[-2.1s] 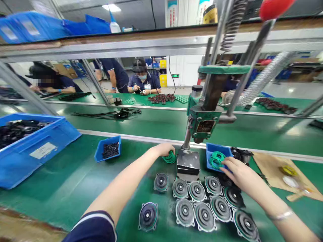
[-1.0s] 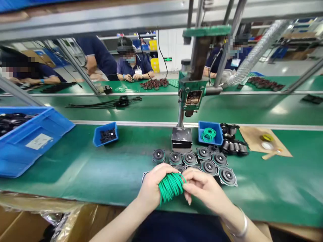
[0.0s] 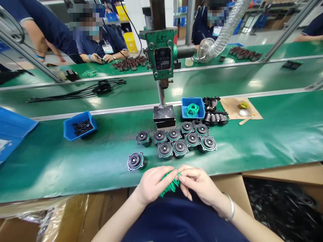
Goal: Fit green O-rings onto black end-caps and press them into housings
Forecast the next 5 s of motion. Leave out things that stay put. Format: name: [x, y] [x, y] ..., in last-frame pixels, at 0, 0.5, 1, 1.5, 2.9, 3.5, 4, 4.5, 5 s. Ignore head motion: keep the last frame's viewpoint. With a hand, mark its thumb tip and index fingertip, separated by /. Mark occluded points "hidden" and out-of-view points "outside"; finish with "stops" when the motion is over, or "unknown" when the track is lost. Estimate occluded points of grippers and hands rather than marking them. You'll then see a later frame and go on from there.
bunch of green O-rings: [170, 184] [166, 185] [162, 182] [159, 184] [152, 186] [150, 185] [147, 185] [149, 190] [149, 189]
left hand: [169, 181]/[177, 173] [167, 179]/[175, 171] [166, 174]/[171, 168] [164, 176]/[169, 170] [154, 179]/[162, 171] [157, 175]/[162, 165] [155, 172]/[160, 168] [157, 175]/[163, 171] [156, 179]/[162, 169]
right hand: [180, 178]/[178, 187] [176, 181]/[174, 178] [178, 173]/[177, 173] [182, 167]/[185, 169] [175, 170]/[175, 170] [167, 172]/[169, 174] [175, 162]/[174, 166] [167, 174]/[171, 178] [157, 184]/[162, 187]

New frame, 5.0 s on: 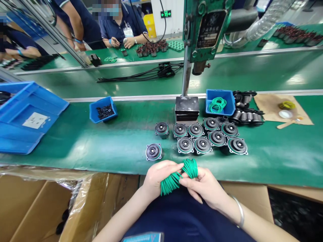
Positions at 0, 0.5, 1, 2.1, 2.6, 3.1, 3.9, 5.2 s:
bunch of green O-rings: [170, 184] [166, 183] [163, 180] [162, 183] [160, 185] [166, 182] [177, 175] [176, 178]
left hand: [177, 175]/[185, 165] [174, 172]/[181, 165] [171, 168]/[177, 161] [170, 171]/[177, 165] [154, 179]/[165, 183] unknown
right hand: [179, 180]/[182, 183] [180, 177]/[180, 177] [184, 172]/[184, 172] [183, 172]/[186, 176] [209, 94]/[210, 96] [207, 104]/[212, 103] [210, 98]/[215, 99] [186, 177]/[189, 178]

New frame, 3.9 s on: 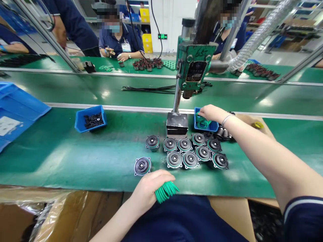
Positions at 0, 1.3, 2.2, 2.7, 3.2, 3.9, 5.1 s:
bunch of green O-rings: [166, 192] [165, 196] [161, 203] [157, 201] [152, 202] [150, 201] [140, 204]
left hand: [167, 182]/[176, 181] [168, 190]/[175, 182] [166, 195]/[175, 185] [165, 192]/[172, 182] [159, 192]/[167, 183] [157, 190]/[163, 177] [147, 189]/[152, 174]
right hand: [198, 115]/[202, 116] [175, 193]/[178, 195] [175, 193]/[178, 196] [168, 197]/[169, 197] [176, 182]/[177, 186] [160, 193]/[162, 195] [148, 199]/[151, 199]

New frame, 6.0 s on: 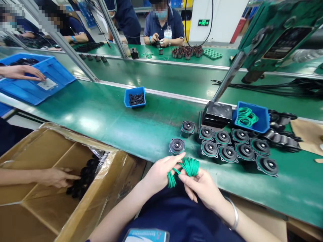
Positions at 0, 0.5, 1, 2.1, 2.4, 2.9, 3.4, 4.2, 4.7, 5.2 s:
bunch of green O-rings: [172, 179] [171, 176] [165, 177] [190, 169] [190, 169] [188, 170] [188, 170] [180, 168] [215, 148] [245, 116]
left hand: [179, 168]/[186, 154] [178, 161]/[183, 151] [171, 165]/[182, 159] [189, 161]/[204, 161] [191, 162]/[205, 160] [190, 162]/[205, 156] [191, 164]/[204, 156] [170, 161]/[185, 155] [198, 158]/[205, 137] [157, 148]/[161, 135]
right hand: [181, 175]/[182, 178] [175, 179]/[176, 182] [219, 150]/[212, 156] [206, 167]/[201, 161] [207, 172]/[204, 171] [205, 169]/[200, 169] [198, 171]/[195, 173] [174, 175]/[183, 178] [221, 140]/[226, 147] [251, 110]/[250, 108]

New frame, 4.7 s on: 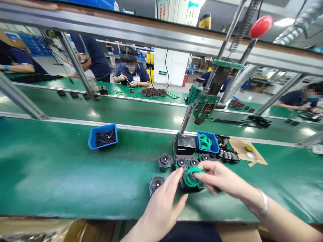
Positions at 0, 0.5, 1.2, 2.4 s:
bunch of green O-rings: [192, 177] [205, 141] stops
round black end-cap: [157, 186] [157, 186] [171, 177] [172, 176]
round black end-cap: [165, 161] [165, 161] [170, 162] [171, 160]
left hand: [181, 196]/[182, 174] [138, 198]/[142, 181] [178, 196]/[172, 155] [193, 152]/[195, 134]
right hand: [195, 173]/[199, 177] [207, 139]/[206, 137] [220, 172]/[217, 162] [229, 158]/[223, 152]

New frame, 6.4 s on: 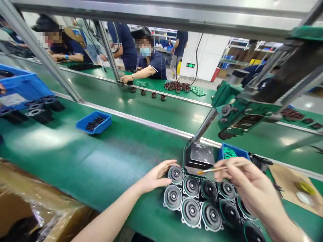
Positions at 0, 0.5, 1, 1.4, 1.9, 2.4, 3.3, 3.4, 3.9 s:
small wooden-handled brush: [220, 169] [172, 154] [172, 153] [181, 161] [166, 159] [164, 159] [168, 174] [173, 171] [222, 180]
round black end-cap: [176, 174] [175, 173] [175, 173] [175, 173] [175, 174] [175, 173] [175, 173] [175, 173] [169, 164]
left hand: [172, 181]/[177, 161] [170, 183]/[174, 157] [170, 184]/[172, 156] [170, 183]/[173, 156] [169, 184]/[173, 156] [169, 185]/[173, 155] [170, 183]/[173, 155] [170, 183]/[173, 156] [162, 176]/[164, 154]
right hand: [232, 168]/[228, 168] [183, 156]/[181, 158] [180, 159]/[178, 159] [186, 168]/[184, 166] [179, 163]/[180, 163] [173, 166]/[174, 165] [187, 192]/[179, 189] [192, 192]/[183, 189] [224, 180]/[222, 175]

